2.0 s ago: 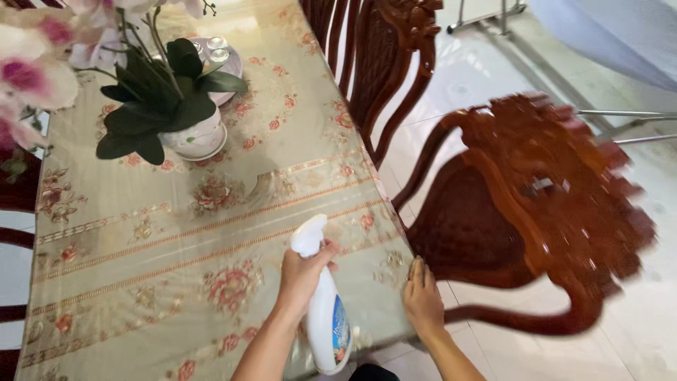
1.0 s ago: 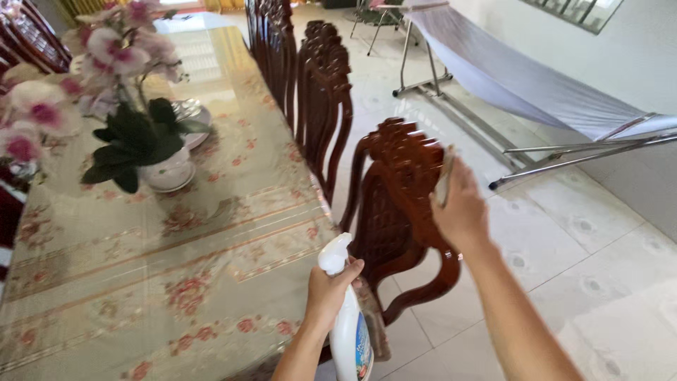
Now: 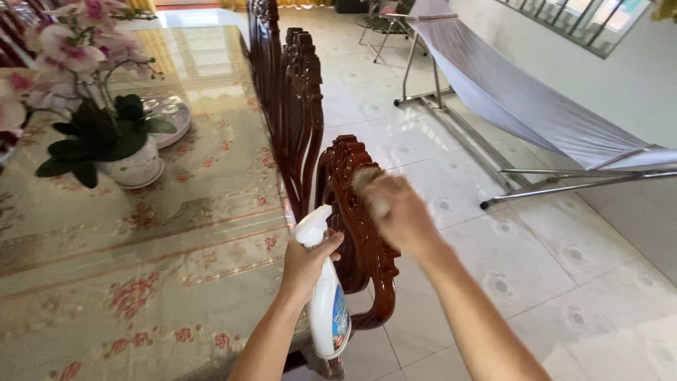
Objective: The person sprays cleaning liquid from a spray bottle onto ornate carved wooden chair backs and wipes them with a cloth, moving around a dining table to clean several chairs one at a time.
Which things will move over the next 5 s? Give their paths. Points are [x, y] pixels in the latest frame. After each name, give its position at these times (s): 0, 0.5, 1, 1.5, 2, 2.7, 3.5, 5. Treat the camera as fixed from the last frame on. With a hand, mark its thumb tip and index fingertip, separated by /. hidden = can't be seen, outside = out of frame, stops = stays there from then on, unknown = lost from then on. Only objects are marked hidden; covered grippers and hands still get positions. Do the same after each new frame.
white spray bottle: [325, 290] [315, 245] [325, 221] [321, 213] [327, 198] [329, 212] [322, 293] [342, 356]
tan cleaning cloth: [368, 185] [406, 191] [368, 172] [371, 163] [374, 127] [349, 146] [371, 222] [379, 292]
left hand: [340, 234]/[335, 233] [340, 201]/[337, 205] [341, 179]/[345, 174] [343, 176]/[345, 170] [346, 159]/[338, 152] [347, 163]/[333, 160] [348, 246]/[344, 244] [351, 299]/[342, 286]
right hand: [382, 193]/[380, 185] [412, 185]/[401, 184] [372, 190]/[365, 171] [374, 178]/[357, 162] [374, 127]/[371, 123] [354, 162]/[339, 150] [373, 262]/[370, 231] [369, 329]/[371, 292]

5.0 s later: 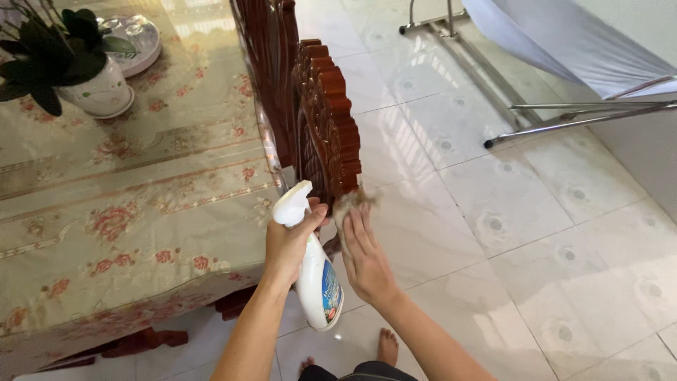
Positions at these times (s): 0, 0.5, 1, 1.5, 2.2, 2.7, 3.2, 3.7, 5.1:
white spray bottle: [313, 265] [303, 269] [290, 274] [290, 277] [314, 236] [319, 180] [300, 116] [257, 62] [251, 59]
tan cleaning cloth: [354, 206] [351, 212] [351, 223] [357, 234] [357, 202] [337, 104] [333, 91] [294, 51] [291, 54]
left hand: [322, 210]/[316, 200] [315, 215]/[312, 206] [307, 221]/[304, 212] [313, 227]/[308, 217] [322, 190]/[316, 185] [328, 143]/[314, 141] [308, 88]/[297, 84] [269, 42]/[258, 41] [262, 48]/[238, 57]
right hand: [344, 243]/[345, 206] [344, 248]/[351, 209] [344, 224]/[355, 210] [337, 234]/[367, 207] [353, 210]/[345, 204] [337, 122]/[321, 122] [326, 109]/[325, 82] [301, 65]/[285, 57] [300, 54]/[279, 60]

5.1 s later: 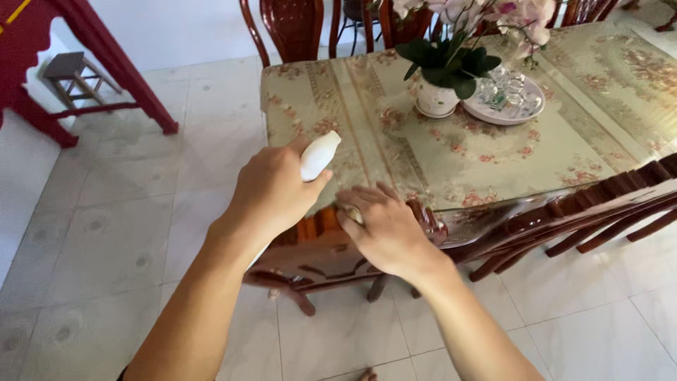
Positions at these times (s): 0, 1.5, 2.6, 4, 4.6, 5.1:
white spray bottle: [309, 167] [352, 358] [377, 314] [313, 298] [378, 286] [416, 269]
tan cleaning cloth: [352, 213] [465, 241] [468, 179] [413, 246] [442, 229] [440, 223]
left hand: [327, 176]/[313, 157] [386, 271]/[362, 245] [421, 252]/[387, 235] [359, 252]/[371, 212] [412, 252]/[405, 226] [429, 243]/[426, 220]
right hand: [347, 221]/[343, 201] [498, 225]/[459, 209] [475, 159]/[456, 164] [416, 239]/[390, 240] [458, 232]/[442, 210] [446, 245]/[436, 214]

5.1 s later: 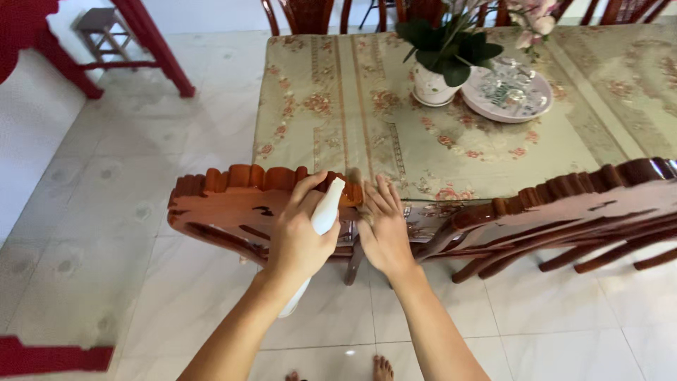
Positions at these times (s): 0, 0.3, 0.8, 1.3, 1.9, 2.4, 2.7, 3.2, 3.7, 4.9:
white spray bottle: [314, 238] [318, 235] [312, 249] [305, 255] [342, 238] [345, 235] [344, 234] [341, 230] [342, 233] [179, 267]
tan cleaning cloth: [366, 201] [373, 189] [371, 150] [344, 173] [388, 176] [391, 212] [369, 196] [372, 242] [371, 238] [350, 223]
left hand: [335, 216]/[332, 191] [335, 212]/[332, 196] [332, 223]/[332, 196] [334, 226]/[332, 208] [344, 231]/[359, 203] [346, 231]/[358, 201] [345, 228]/[355, 201] [340, 227]/[348, 198] [344, 228]/[351, 199] [216, 237]/[225, 210]
right hand: [367, 224]/[364, 192] [379, 196]/[364, 186] [381, 162]/[367, 159] [348, 199]/[352, 167] [391, 183]/[379, 163] [383, 237]/[391, 200] [379, 235]/[377, 190] [375, 231]/[367, 220] [378, 246]/[377, 232] [311, 231]/[339, 216]

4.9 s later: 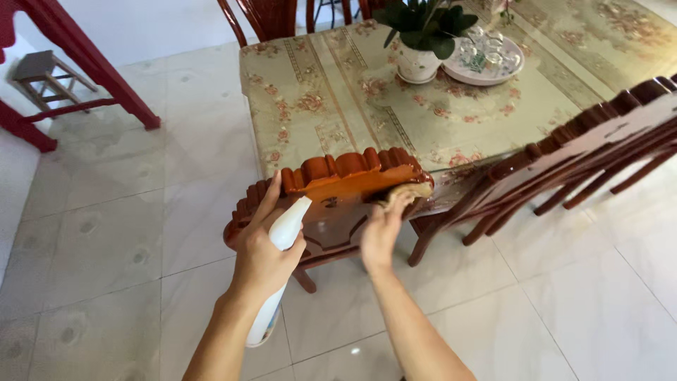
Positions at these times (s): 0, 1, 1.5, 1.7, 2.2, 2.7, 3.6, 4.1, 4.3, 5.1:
white spray bottle: [275, 270] [273, 269] [278, 275] [280, 275] [284, 270] [252, 257] [174, 286] [222, 270] [261, 260] [338, 228]
tan cleaning cloth: [404, 196] [466, 210] [391, 192] [428, 181] [431, 179] [409, 183] [284, 226] [318, 231] [331, 221] [373, 219]
left hand: [298, 234]/[304, 205] [297, 235]/[304, 201] [302, 235]/[303, 208] [301, 234]/[305, 203] [303, 231]/[306, 201] [269, 223]/[256, 179] [201, 251]/[208, 236] [244, 268]/[245, 254] [281, 259]/[281, 244] [354, 225]/[352, 205]
right hand: [368, 213]/[392, 192] [471, 216]/[479, 214] [369, 207]/[373, 192] [402, 190]/[408, 180] [413, 187]/[420, 178] [397, 181]/[403, 175] [287, 228]/[278, 221] [324, 229]/[329, 217] [326, 227]/[327, 219] [380, 208]/[387, 202]

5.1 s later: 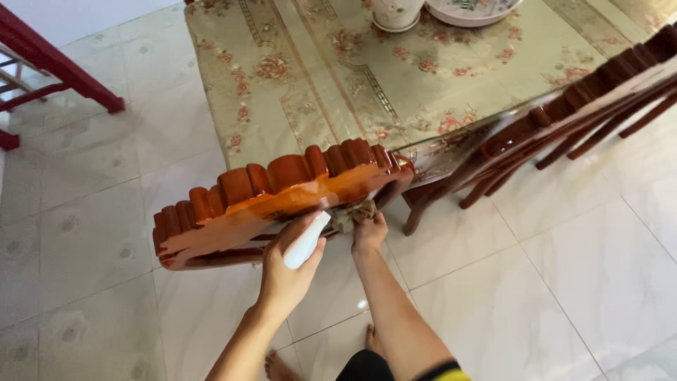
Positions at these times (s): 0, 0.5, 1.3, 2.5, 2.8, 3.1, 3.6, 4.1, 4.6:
white spray bottle: [301, 248] [317, 252] [266, 275] [188, 292] [185, 299] [184, 298] [157, 290] stops
tan cleaning cloth: [353, 216] [374, 205] [325, 216] [285, 229] [272, 235] [288, 232] [265, 245] [272, 250] [232, 269]
left hand: [322, 241]/[317, 216] [333, 245]/[330, 219] [281, 254]/[271, 236] [188, 263]/[155, 250] [169, 273]/[149, 260] [170, 260]/[162, 246] [176, 254]/[175, 237] [184, 259]/[181, 243] [181, 257]/[183, 240]
right hand: [361, 203]/[369, 194] [379, 204]/[378, 194] [328, 211]/[338, 205] [283, 222]/[288, 215] [280, 230]/[284, 221] [288, 229]/[291, 219] [265, 239]/[268, 228] [274, 242]/[275, 230] [240, 263]/[244, 250]

